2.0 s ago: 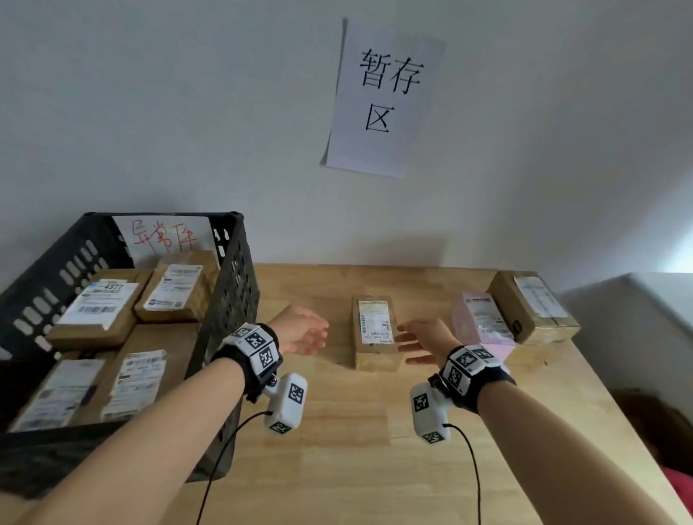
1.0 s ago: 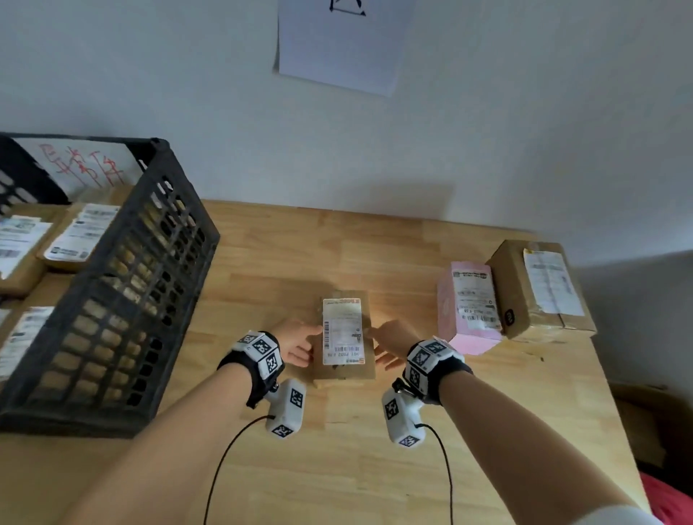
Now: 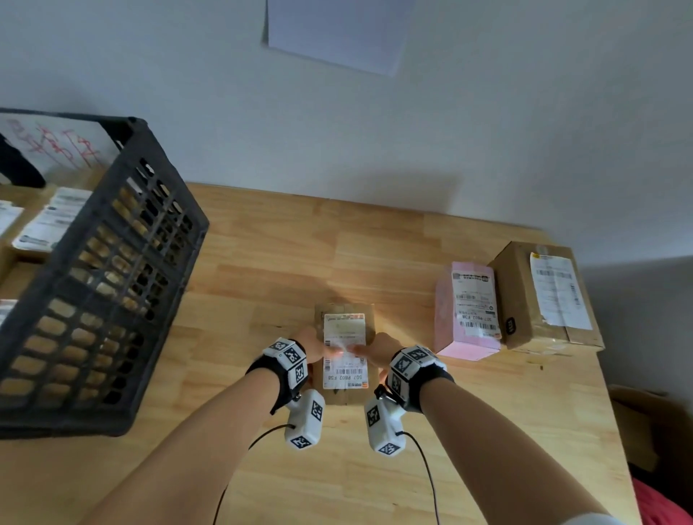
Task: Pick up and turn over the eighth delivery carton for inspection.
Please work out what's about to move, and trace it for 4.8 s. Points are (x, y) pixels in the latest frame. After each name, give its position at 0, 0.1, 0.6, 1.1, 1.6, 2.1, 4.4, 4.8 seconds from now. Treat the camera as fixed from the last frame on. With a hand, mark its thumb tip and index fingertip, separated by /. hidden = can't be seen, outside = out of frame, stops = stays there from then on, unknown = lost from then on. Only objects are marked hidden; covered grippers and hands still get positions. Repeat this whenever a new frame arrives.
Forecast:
small brown cardboard carton with white shipping label: (345, 354) (345, 354) (346, 354) (344, 316) (336, 340) (337, 334) (333, 372) (339, 341)
left hand: (344, 352)/(329, 349) (344, 351)/(328, 350) (342, 351)/(325, 352) (309, 332)/(304, 330) (331, 333)/(302, 331) (332, 324)/(310, 324) (325, 363)/(310, 356) (320, 317)/(312, 319)
right hand: (348, 348)/(358, 348) (348, 348)/(361, 348) (349, 348)/(361, 351) (384, 321)/(369, 325) (341, 325)/(360, 347) (341, 317)/(365, 339) (328, 366)/(354, 364) (341, 346)/(347, 337)

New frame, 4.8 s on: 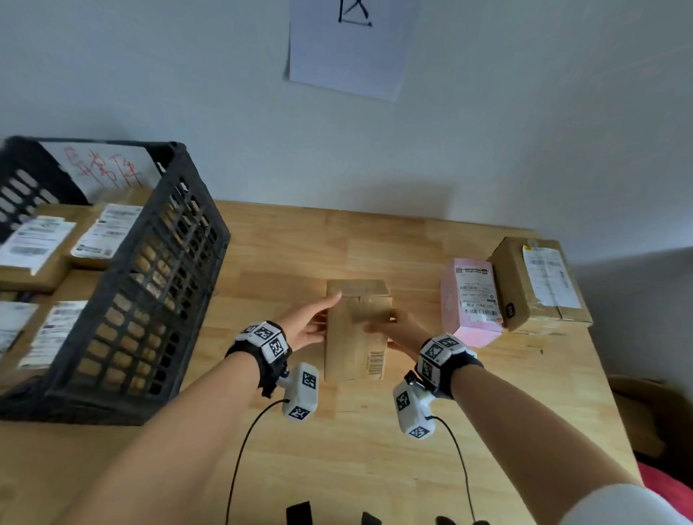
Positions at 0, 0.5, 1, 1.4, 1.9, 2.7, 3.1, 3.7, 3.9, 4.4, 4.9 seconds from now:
small brown cardboard carton with white shipping label: (357, 330) (352, 330) (353, 327) (350, 340) (355, 383) (353, 375) (351, 377) (349, 332) (353, 340) (349, 355) (350, 352)
left hand: (344, 302)/(334, 308) (350, 317)/(325, 317) (347, 314)/(336, 313) (341, 316)/(332, 318) (360, 335)/(350, 339) (346, 371)/(345, 358) (353, 369)/(340, 387) (332, 304)/(324, 305) (351, 333)/(332, 316) (348, 372)/(328, 328) (342, 366)/(332, 326)
right hand: (361, 331)/(366, 325) (357, 309)/(371, 325) (358, 307)/(368, 327) (364, 304)/(369, 316) (373, 339)/(379, 361) (353, 365)/(363, 360) (359, 364)/(367, 380) (386, 293)/(373, 304) (370, 309)/(363, 322) (354, 357)/(367, 333) (352, 359)/(365, 347)

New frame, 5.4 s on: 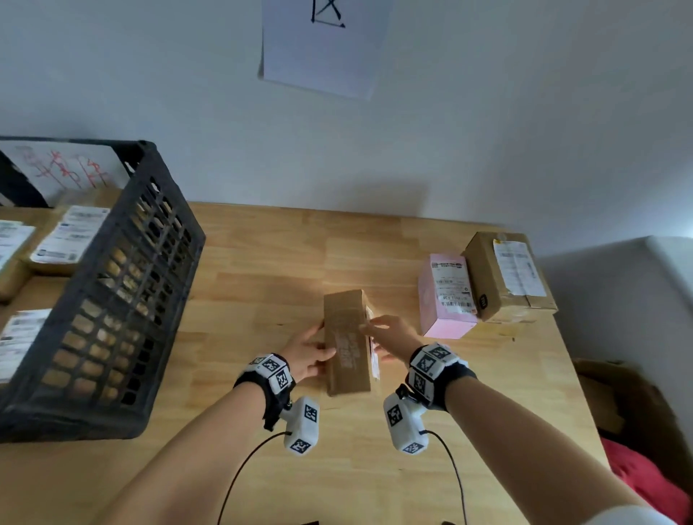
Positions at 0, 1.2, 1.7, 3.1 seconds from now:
small brown cardboard carton with white shipping label: (350, 341) (361, 314) (373, 304) (406, 292)
left hand: (334, 362)/(326, 329) (345, 323)/(334, 311) (358, 312)/(343, 299) (388, 295)/(381, 305)
right hand: (358, 329)/(368, 322) (374, 330)/(385, 332) (390, 316)/(405, 293) (430, 299)/(433, 271)

